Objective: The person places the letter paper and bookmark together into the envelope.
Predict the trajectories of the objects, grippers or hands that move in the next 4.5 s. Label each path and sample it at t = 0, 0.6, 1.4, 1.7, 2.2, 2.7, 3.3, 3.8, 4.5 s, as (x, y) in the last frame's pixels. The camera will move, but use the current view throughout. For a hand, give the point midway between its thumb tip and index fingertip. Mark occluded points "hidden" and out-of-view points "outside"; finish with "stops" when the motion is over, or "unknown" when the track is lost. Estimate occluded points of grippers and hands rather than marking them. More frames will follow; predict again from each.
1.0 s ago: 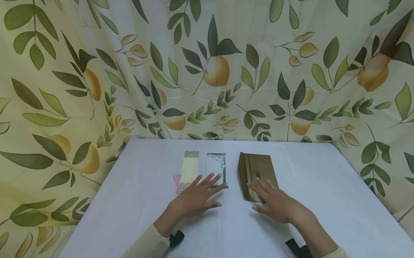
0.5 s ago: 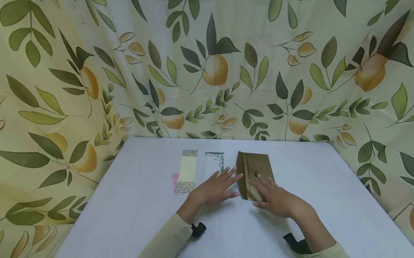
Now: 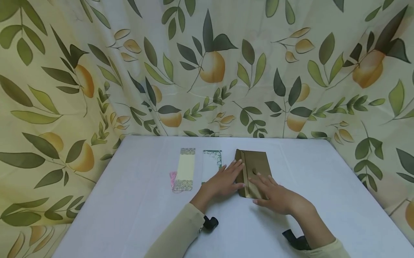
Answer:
right hand: (257, 190) (258, 193) (255, 188) (251, 186) stops

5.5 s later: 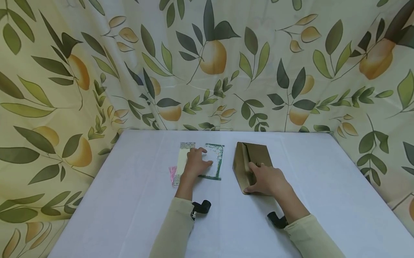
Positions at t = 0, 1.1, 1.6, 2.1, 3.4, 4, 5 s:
gold envelope: (254, 168) (254, 169) (254, 169) (254, 169) (252, 171) (250, 171) (246, 174)
green-bordered letter paper: (212, 161) (213, 160) (215, 161) (216, 163) (236, 164) (241, 168) (240, 171)
left hand: (218, 157) (219, 159) (219, 159) (220, 159) (240, 164) (246, 167) (246, 172)
right hand: (255, 179) (255, 180) (255, 180) (255, 180) (253, 184) (251, 184) (248, 187)

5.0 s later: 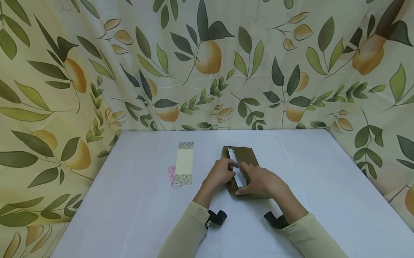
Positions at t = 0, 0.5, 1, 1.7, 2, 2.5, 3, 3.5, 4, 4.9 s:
cream bookmark with pink tassel: (184, 163) (184, 163) (184, 163) (184, 163) (184, 163) (184, 163) (184, 163) (185, 163) (185, 161) (192, 156)
left hand: (244, 169) (246, 170) (246, 170) (234, 164) (223, 161) (198, 162) (180, 163) (186, 164) (192, 168) (198, 161)

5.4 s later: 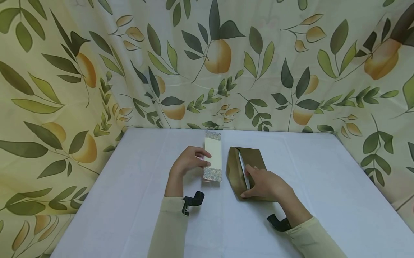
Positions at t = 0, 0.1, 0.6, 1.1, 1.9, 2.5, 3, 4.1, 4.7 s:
cream bookmark with pink tassel: (213, 156) (214, 156) (221, 161) (224, 162) (230, 169) (231, 169) (233, 169) (233, 170) (236, 168)
left hand: (217, 161) (218, 161) (226, 165) (229, 166) (235, 173) (234, 173) (237, 174) (238, 176) (242, 171)
right hand: (251, 188) (251, 188) (250, 185) (249, 185) (249, 185) (249, 183) (249, 182) (247, 181) (247, 179)

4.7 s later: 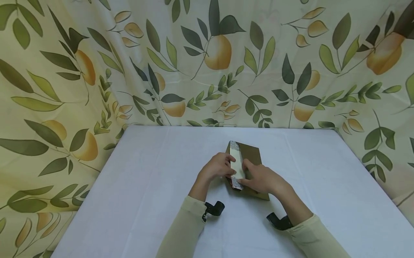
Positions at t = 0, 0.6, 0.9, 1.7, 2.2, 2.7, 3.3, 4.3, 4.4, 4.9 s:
cream bookmark with pink tassel: (237, 165) (237, 165) (237, 165) (237, 170) (235, 176) (235, 176) (235, 176) hidden hidden hidden
left hand: (243, 168) (243, 163) (244, 164) (241, 163) (236, 158) (225, 155) (226, 160) (248, 163) (249, 164) (251, 169)

